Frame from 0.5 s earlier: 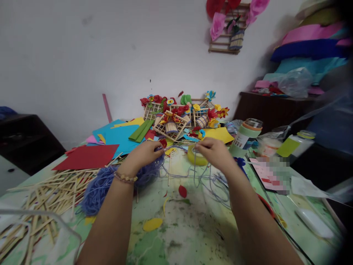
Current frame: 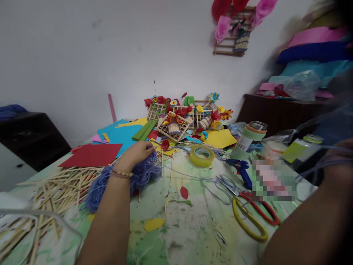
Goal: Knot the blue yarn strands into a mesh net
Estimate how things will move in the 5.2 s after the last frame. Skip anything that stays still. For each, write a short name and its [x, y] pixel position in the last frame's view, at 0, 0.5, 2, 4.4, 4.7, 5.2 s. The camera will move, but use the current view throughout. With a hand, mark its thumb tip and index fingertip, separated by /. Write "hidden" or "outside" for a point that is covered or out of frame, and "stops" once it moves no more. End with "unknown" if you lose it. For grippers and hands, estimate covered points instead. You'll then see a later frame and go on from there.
tangled blue yarn: [119, 182] [117, 182] [125, 182] [117, 157] [146, 171] [153, 172]
left hand: [156, 147]/[153, 152] [169, 143]/[166, 149] [204, 170]/[201, 175] unknown

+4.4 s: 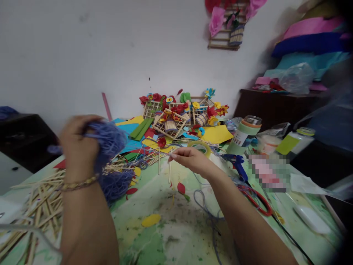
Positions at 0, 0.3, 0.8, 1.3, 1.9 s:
tangled blue yarn: [109, 156] [142, 169] [148, 169] [153, 170] [141, 157]
right hand: [170, 155]/[169, 161] [162, 168]/[165, 160] [174, 152]/[182, 157] [171, 156]/[172, 156] [197, 144]/[193, 146]

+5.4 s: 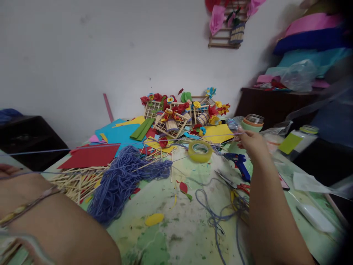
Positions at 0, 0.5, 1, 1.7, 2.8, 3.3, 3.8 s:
tangled blue yarn: [121, 180] [124, 179] [126, 176] [132, 169] [122, 180] [121, 175] [123, 178]
right hand: [238, 128]/[234, 137] outside/[327, 120] unknown

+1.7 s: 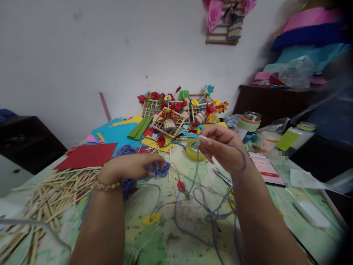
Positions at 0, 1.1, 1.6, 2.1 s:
tangled blue yarn: [126, 169] [115, 181] [113, 176] [113, 179]
left hand: [156, 176]/[166, 170] [185, 147]/[194, 156] [186, 163]/[191, 145] [185, 152]/[186, 134]
right hand: [202, 140]/[201, 140] [178, 171]/[182, 169] [198, 133]/[198, 137] [271, 108]/[266, 119]

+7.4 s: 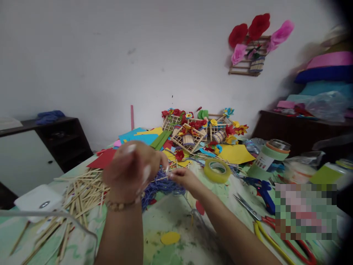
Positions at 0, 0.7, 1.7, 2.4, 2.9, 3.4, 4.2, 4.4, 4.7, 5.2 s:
tangled blue yarn: [153, 188] [155, 178] [172, 178] [185, 171] [167, 162] [162, 179] [176, 184] [175, 183] [175, 184] [170, 184]
left hand: [150, 144]/[159, 155] [151, 152]/[152, 153] [181, 163]/[186, 150] [187, 155]/[189, 152] [156, 138]/[155, 133] [165, 157]/[163, 156] [180, 160]/[180, 158] [179, 159]/[181, 156] [179, 159]/[181, 155] [173, 160]/[176, 152]
right hand: [169, 176]/[170, 179] [291, 139]/[288, 142] [217, 151]/[215, 155] [212, 156]/[213, 157] [234, 150]/[235, 153] [234, 151]/[235, 149] [200, 167]/[196, 166] [193, 170]/[189, 168] [189, 167]/[186, 163] [212, 152]/[211, 155]

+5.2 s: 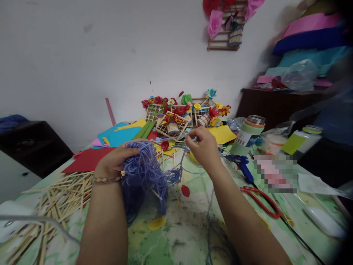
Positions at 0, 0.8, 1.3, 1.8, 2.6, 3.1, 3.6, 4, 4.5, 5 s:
tangled blue yarn: [143, 177] [140, 181] [133, 181] [126, 184] [115, 186] stops
left hand: [145, 152]/[150, 142] [143, 160]/[148, 152] [119, 150]/[124, 148] [116, 151]/[116, 152] [175, 150]/[175, 156] [149, 129]/[159, 142] [182, 160]/[182, 134] [169, 140]/[169, 149] [191, 156]/[198, 153] [184, 151]/[183, 156]
right hand: [187, 137]/[186, 139] [231, 122]/[230, 125] [256, 116]/[257, 116] [268, 112]/[268, 117] [251, 118]/[244, 135] [205, 159]/[184, 142] [181, 134]/[177, 139] [216, 133]/[203, 122] [176, 149]/[174, 152] [230, 117]/[221, 128]

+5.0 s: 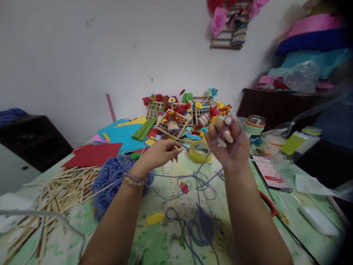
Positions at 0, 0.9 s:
right hand: [232, 115]/[222, 126] [181, 178]/[174, 181]

